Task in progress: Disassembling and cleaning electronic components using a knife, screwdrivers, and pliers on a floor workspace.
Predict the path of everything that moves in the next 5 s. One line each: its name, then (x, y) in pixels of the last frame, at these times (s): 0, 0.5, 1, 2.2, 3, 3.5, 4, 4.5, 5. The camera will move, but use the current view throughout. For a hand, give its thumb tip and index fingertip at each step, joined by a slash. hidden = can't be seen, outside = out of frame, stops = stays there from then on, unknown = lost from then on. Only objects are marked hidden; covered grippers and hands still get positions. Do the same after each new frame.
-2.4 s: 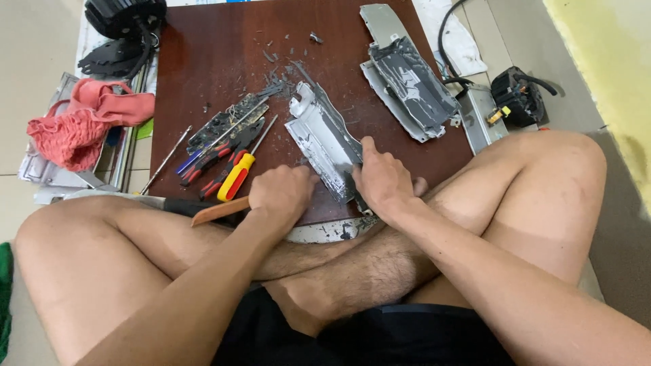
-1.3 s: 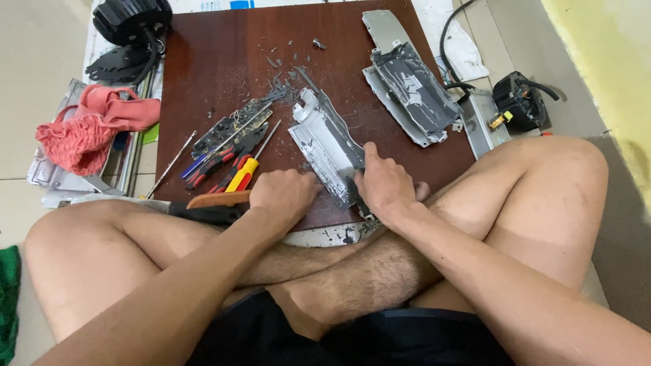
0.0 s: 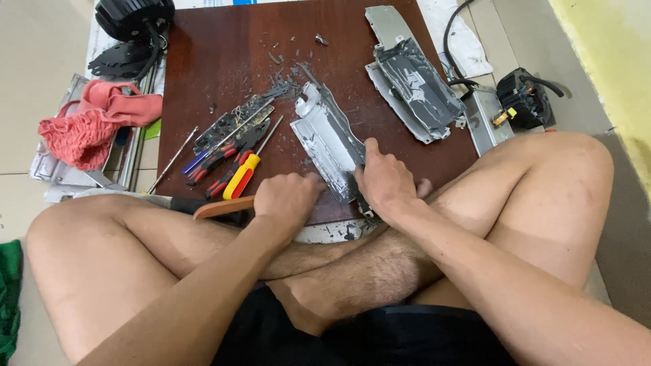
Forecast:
left hand: (315, 191)/(305, 191) (307, 188)/(304, 190) (308, 194)/(308, 194) (321, 193)/(312, 194) (317, 192)/(306, 195) (318, 194)/(305, 198) (324, 199)/(312, 203) (315, 189)/(305, 189) (314, 188)/(306, 189)

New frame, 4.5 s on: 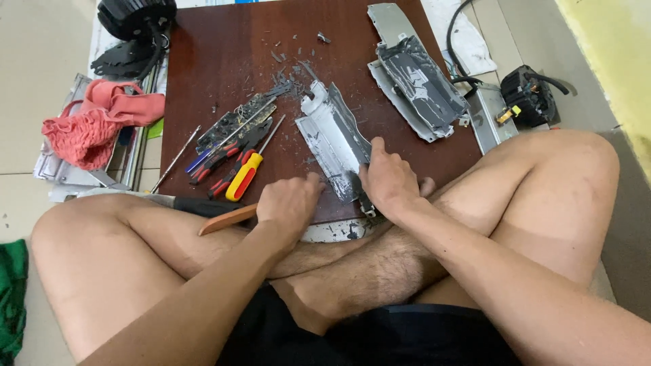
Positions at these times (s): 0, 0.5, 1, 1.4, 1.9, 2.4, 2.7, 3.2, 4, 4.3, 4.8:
curved gray metal casing piece: (333, 141) (331, 142) (328, 141) (341, 138) (355, 134) (356, 135) (351, 131) (350, 133) (345, 139) (346, 140) (343, 146)
wooden-handled knife: (261, 207) (260, 203) (255, 181) (251, 198) (247, 189) stops
pink cloth: (98, 121) (98, 121) (98, 121) (98, 121) (98, 121) (129, 104) (295, 157) (300, 155) (284, 149) (255, 130) (262, 130)
left hand: (317, 189)/(307, 189) (315, 189)/(308, 190) (311, 175)/(302, 175) (303, 174)/(294, 178) (204, 141)/(190, 133) (175, 116)/(153, 96) (352, 179)/(362, 167) (339, 187)/(355, 184) (300, 124)/(294, 166) (250, 99)/(252, 83) (278, 122)/(282, 112)
right hand: (364, 169)/(377, 154) (362, 170)/(376, 152) (360, 171)/(373, 152) (369, 168)/(382, 155) (379, 158)/(390, 146) (383, 165)/(392, 148) (383, 164)/(384, 156) (386, 165)/(390, 143) (385, 168)/(384, 147) (384, 169)/(386, 153) (387, 173)/(384, 154)

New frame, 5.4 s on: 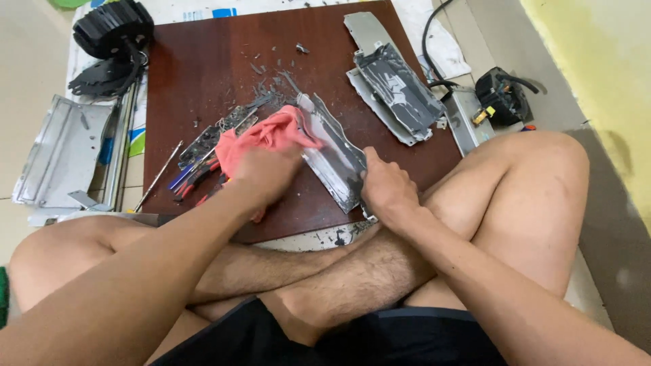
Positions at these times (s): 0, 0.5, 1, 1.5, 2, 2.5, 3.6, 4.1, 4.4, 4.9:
curved gray metal casing piece: (331, 150) (328, 149) (328, 148) (328, 148) (324, 148) (324, 148) (322, 148) (323, 148) (320, 148) (316, 149)
wooden-handled knife: (229, 207) (229, 207) (244, 167) (262, 200) (264, 202) (262, 204) (275, 213) (271, 204) (266, 204) (259, 190)
pink cloth: (260, 147) (199, 140) (189, 145) stops
left hand: (278, 162)/(286, 163) (155, 122)/(134, 107) (256, 160)/(250, 149) (300, 185)/(289, 190) (290, 191)/(290, 194) (283, 191)/(284, 196) (298, 199)/(297, 204) (292, 192)/(294, 195) (293, 199)/(294, 203) (293, 185)/(286, 188)

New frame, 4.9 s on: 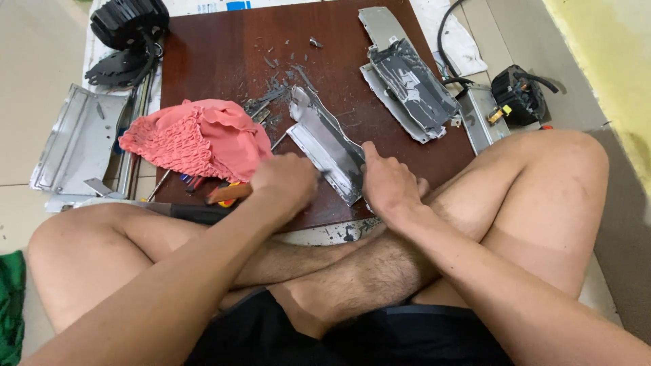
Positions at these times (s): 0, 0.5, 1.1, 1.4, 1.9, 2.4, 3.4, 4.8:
wooden-handled knife: (270, 185) (272, 209) (282, 218) (282, 216) (285, 225) (275, 216) (271, 209) (277, 215)
left hand: (302, 181)/(295, 184) (304, 189)/(298, 199) (308, 205)/(308, 208) (311, 196)/(306, 202) (322, 201)/(311, 208) (310, 195)/(302, 199) (302, 196)/(300, 201) (311, 197)/(310, 205)

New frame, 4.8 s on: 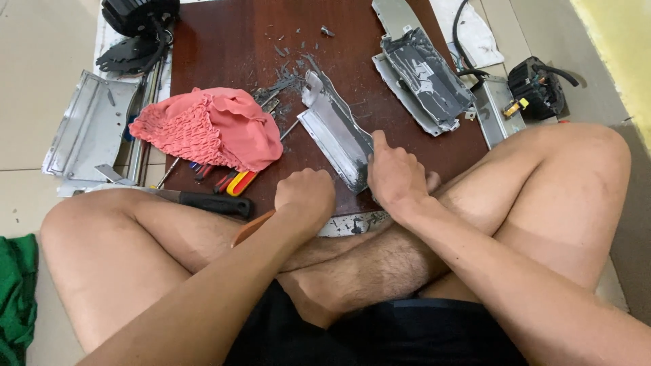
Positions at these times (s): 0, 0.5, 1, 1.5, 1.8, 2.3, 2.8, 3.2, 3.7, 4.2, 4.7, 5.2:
wooden-handled knife: (285, 208) (284, 211) (282, 211) (277, 205) (275, 206) (279, 209) (279, 205) (274, 204) (276, 206) (273, 205) (276, 204) (271, 200)
left hand: (319, 191)/(318, 199) (319, 193)/(316, 194) (322, 192)/(320, 192) (326, 189)/(317, 190) (323, 188)/(315, 192) (329, 191)/(319, 194) (331, 186)/(320, 191) (328, 184)/(317, 188) (330, 189)/(320, 193) (327, 187)/(315, 192) (330, 190)/(322, 193) (321, 179)/(309, 185)

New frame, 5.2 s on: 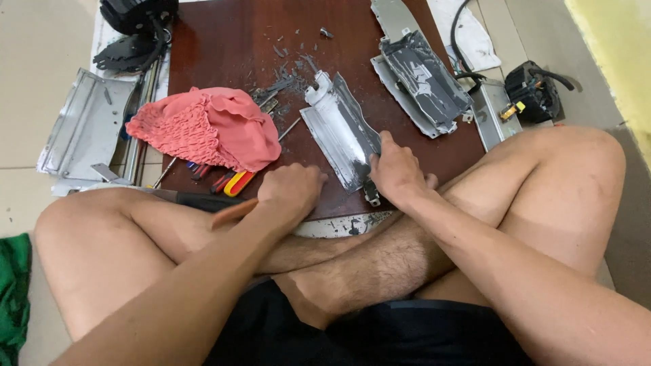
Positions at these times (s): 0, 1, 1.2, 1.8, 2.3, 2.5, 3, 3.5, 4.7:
curved gray metal casing piece: (341, 131) (358, 120) (347, 123) (336, 129) (328, 131) (328, 131) (328, 130) stops
wooden-handled knife: (267, 199) (272, 201) (272, 202) (276, 201) (286, 186) (292, 196) (295, 205) (297, 204) (302, 206)
left hand: (318, 178)/(306, 184) (301, 177)/(291, 181) (262, 153)/(244, 138) (304, 186)/(285, 184) (319, 165)/(304, 173) (322, 177)/(315, 186) (322, 186)/(325, 188) (324, 178)/(320, 173) (325, 187)/(343, 175)
right hand: (374, 159)/(386, 134) (387, 156)/(391, 140) (379, 163)/(387, 143) (379, 163)/(378, 150) (383, 166)/(370, 152) stops

